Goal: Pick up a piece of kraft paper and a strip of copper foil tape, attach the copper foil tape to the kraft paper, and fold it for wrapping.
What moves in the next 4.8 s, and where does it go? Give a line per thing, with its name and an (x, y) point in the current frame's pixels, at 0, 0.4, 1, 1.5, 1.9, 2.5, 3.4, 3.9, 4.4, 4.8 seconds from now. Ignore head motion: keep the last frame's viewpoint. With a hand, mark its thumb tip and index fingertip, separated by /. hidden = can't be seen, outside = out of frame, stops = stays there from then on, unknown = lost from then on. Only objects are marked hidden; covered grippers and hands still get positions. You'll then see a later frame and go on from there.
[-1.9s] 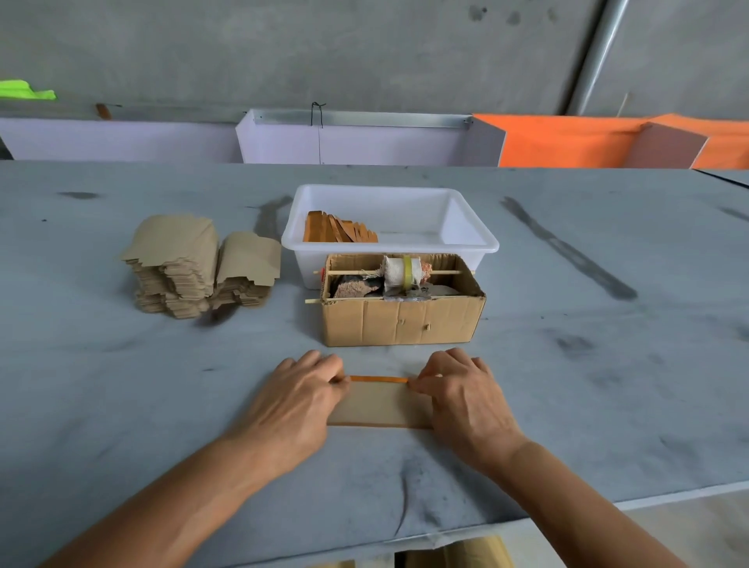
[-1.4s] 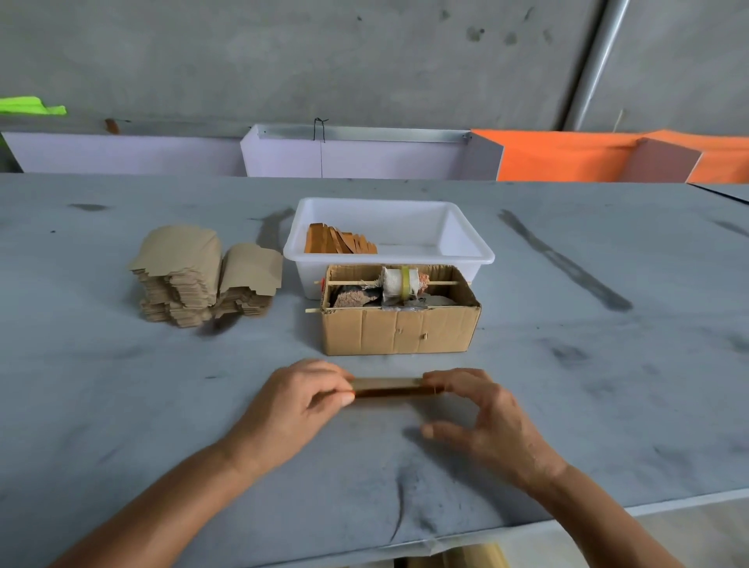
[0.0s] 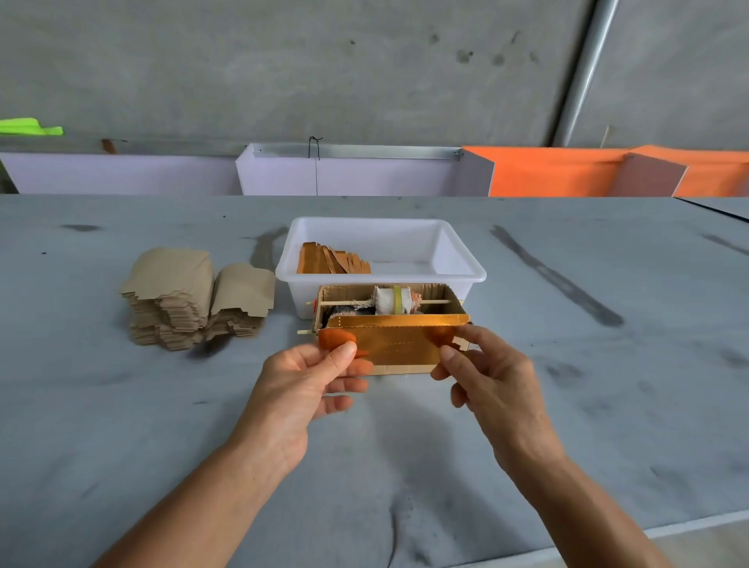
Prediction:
copper foil kraft paper box blank: (392, 340) (394, 336) (390, 346) (384, 353) (386, 361) (388, 367) (397, 384) (390, 384) (396, 380) (400, 384)
left hand: (354, 344)/(358, 349) (362, 345)/(366, 350) (368, 354)/(369, 360) (363, 373)/(356, 353) (364, 374)/(346, 333) (379, 382)/(361, 356) (385, 381)/(384, 391) (385, 400)/(382, 383) (396, 386)/(391, 378) (386, 416)/(389, 381)
right hand: (442, 348)/(438, 330) (433, 349)/(425, 357) (428, 369)/(430, 377) (418, 372)/(430, 369) (423, 375)/(448, 344) (400, 387)/(406, 376) (397, 395)/(390, 375) (396, 397)/(385, 385) (392, 389)/(396, 395) (411, 382)/(419, 385)

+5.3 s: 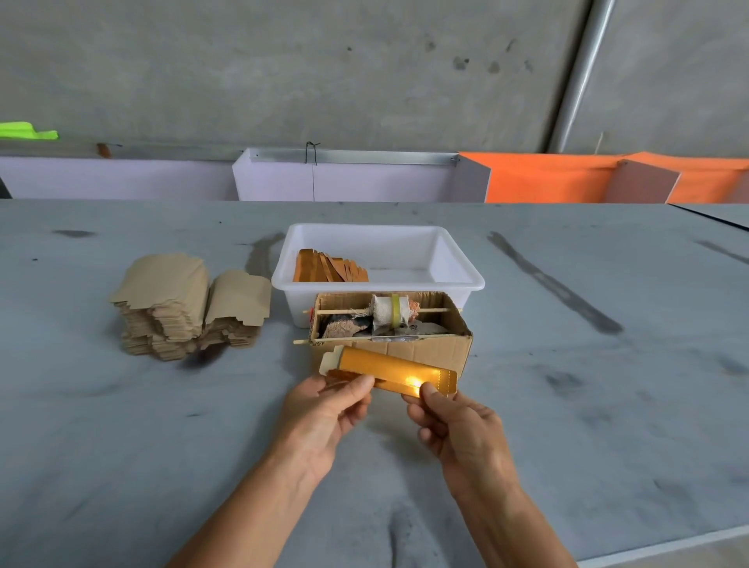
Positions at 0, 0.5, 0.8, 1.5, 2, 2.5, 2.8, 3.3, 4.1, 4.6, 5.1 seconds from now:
copper foil kraft paper box blank: (390, 371) (364, 348) (342, 328) (325, 334) (327, 336) (332, 338) (343, 343) (363, 353) (370, 361) (369, 363) (364, 364)
left hand: (374, 385)/(365, 375) (358, 355)/(357, 357) (337, 333)/(331, 338) (322, 340)/(320, 344) (323, 342)/(321, 345) (328, 343)/(328, 348) (342, 347)/(344, 356) (358, 357)/(358, 355) (368, 365)/(366, 360) (370, 367)/(367, 364) (362, 369)/(363, 371)
right hand: (418, 389)/(418, 393) (408, 362)/(402, 370) (435, 310)/(426, 316) (395, 327)/(413, 317) (393, 327)/(414, 317) (399, 318)/(409, 312) (411, 318)/(411, 309) (405, 320)/(415, 303) (402, 342)/(419, 328) (400, 352)/(416, 340) (405, 354)/(418, 347)

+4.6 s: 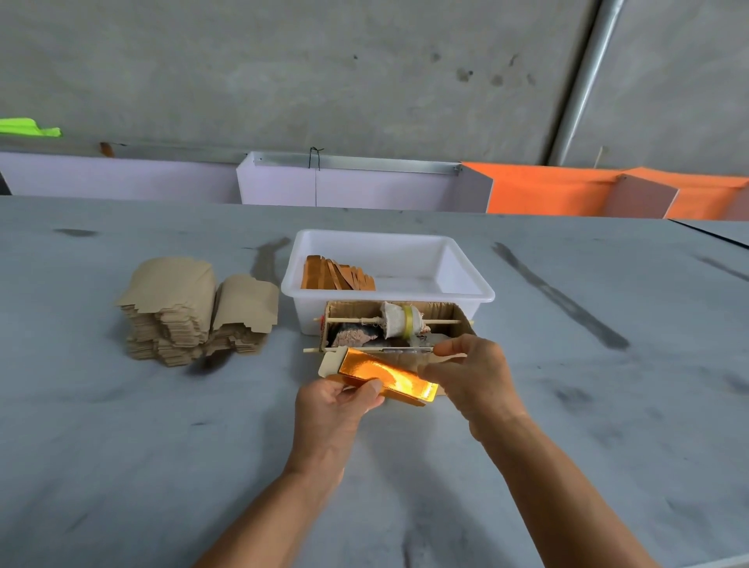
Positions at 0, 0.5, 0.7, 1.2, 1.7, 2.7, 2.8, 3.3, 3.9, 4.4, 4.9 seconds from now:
copper foil kraft paper box blank: (382, 376) (375, 376) (371, 379) (375, 377) (384, 385) (380, 397) (380, 396) (384, 394) (381, 394) (378, 394) (373, 402)
left hand: (381, 380)/(379, 377) (373, 382)/(375, 384) (368, 385)/(371, 388) (377, 384)/(373, 376) (387, 392)/(387, 394) (386, 407)/(390, 408) (385, 406)/(389, 407) (388, 407)/(391, 406) (386, 403)/(387, 404) (380, 402)/(381, 402) (395, 401)/(389, 403)
right hand: (413, 365)/(429, 353) (416, 367)/(430, 361) (421, 376)/(433, 368) (409, 401)/(422, 397) (392, 409)/(395, 394) (393, 417)/(391, 408) (393, 417)/(392, 407) (397, 416)/(393, 404) (394, 412)/(391, 400) (390, 414)/(386, 399) (391, 423)/(383, 410)

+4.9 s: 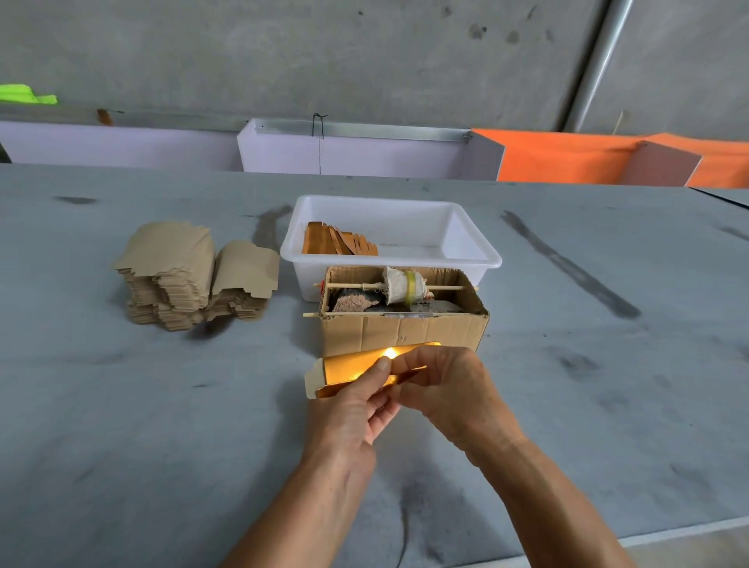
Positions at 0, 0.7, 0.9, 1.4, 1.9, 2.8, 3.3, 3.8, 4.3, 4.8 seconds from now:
copper foil kraft paper box blank: (373, 365) (369, 360) (371, 357) (385, 357) (393, 366) (405, 360) (404, 357) (411, 366) (409, 360) (435, 362)
left hand: (396, 364)/(389, 367) (380, 355)/(368, 358) (379, 352)/(369, 355) (386, 348)/(372, 349) (397, 362)/(377, 357) (410, 368)/(406, 371) (401, 361)/(405, 365) (407, 374)/(407, 376) (378, 365)/(357, 348) (440, 395)/(410, 351)
right hand: (391, 386)/(383, 373) (380, 378)/(413, 354) (388, 378)/(424, 356) (393, 372)/(422, 345) (404, 387)/(425, 372) (433, 359)/(429, 367) (441, 358)/(432, 369) (417, 365)/(427, 370) (426, 370)/(429, 364) (438, 375)/(424, 338)

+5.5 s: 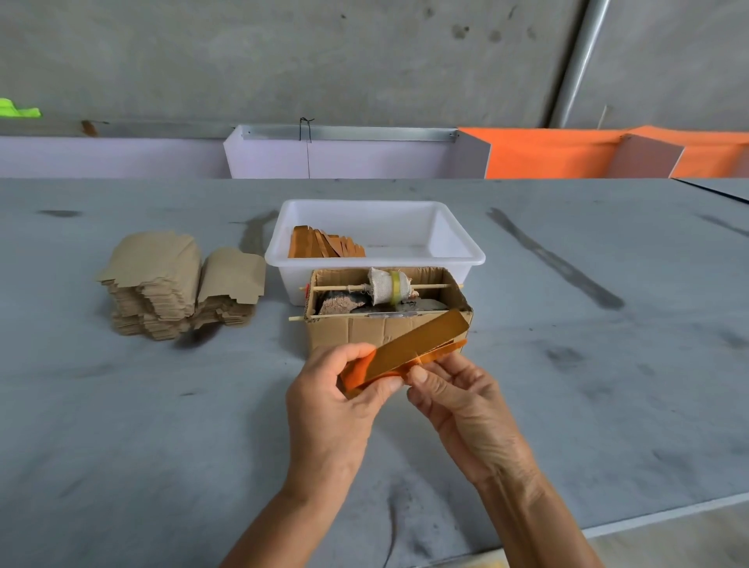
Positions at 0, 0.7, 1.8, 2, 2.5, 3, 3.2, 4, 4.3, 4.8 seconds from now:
copper foil kraft paper box blank: (405, 353) (397, 343) (317, 224) (303, 232) (303, 243) stops
copper foil kraft paper box blank: (232, 274) (232, 274) (232, 274) (232, 274) (232, 274) (231, 266) (231, 267) (363, 324) (377, 376) (381, 392)
left hand: (408, 375)/(378, 344) (366, 352)/(348, 342) (285, 233)/(298, 225) (289, 238)/(301, 228) (195, 297)/(207, 280) (177, 315)/(191, 294) (180, 318)/(192, 298) (310, 305)/(312, 301) (332, 368)/(331, 380) (351, 421)/(344, 423)
right hand: (410, 376)/(403, 353) (399, 341)/(407, 344) (328, 230)/(322, 228) (309, 238)/(313, 245) (219, 284)/(226, 278) (223, 286)/(225, 292) (231, 289)/(229, 291) (381, 299)/(375, 288) (417, 369)/(418, 377) (416, 415)/(417, 421)

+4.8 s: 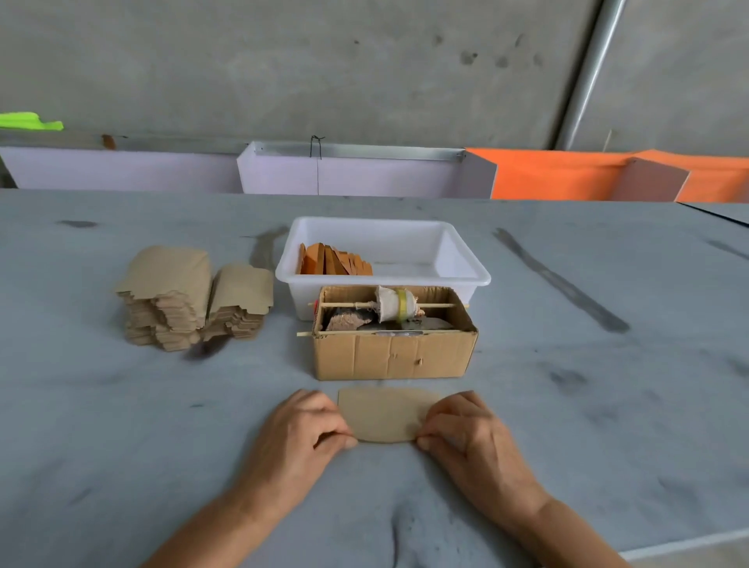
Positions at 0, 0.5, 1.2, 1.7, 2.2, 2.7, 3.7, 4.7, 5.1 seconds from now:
copper foil kraft paper box blank: (386, 415) (388, 419) (398, 421) (392, 421) (403, 419) (385, 424) (372, 427) (370, 433) (373, 435)
left hand: (356, 443)/(350, 445) (355, 426)/(348, 431) (354, 440)/(364, 449) (332, 462)/(357, 463) (374, 397)/(365, 382) (362, 407)/(345, 395) (357, 397)/(363, 385) (328, 436)/(324, 441) (367, 401)/(371, 394)
right hand: (420, 440)/(421, 446) (421, 431)/(420, 440) (433, 436)/(419, 434) (449, 472)/(429, 467) (462, 424)/(433, 423) (450, 415)/(425, 413) (416, 390)/(397, 389) (415, 441)/(411, 450) (398, 417)/(373, 404)

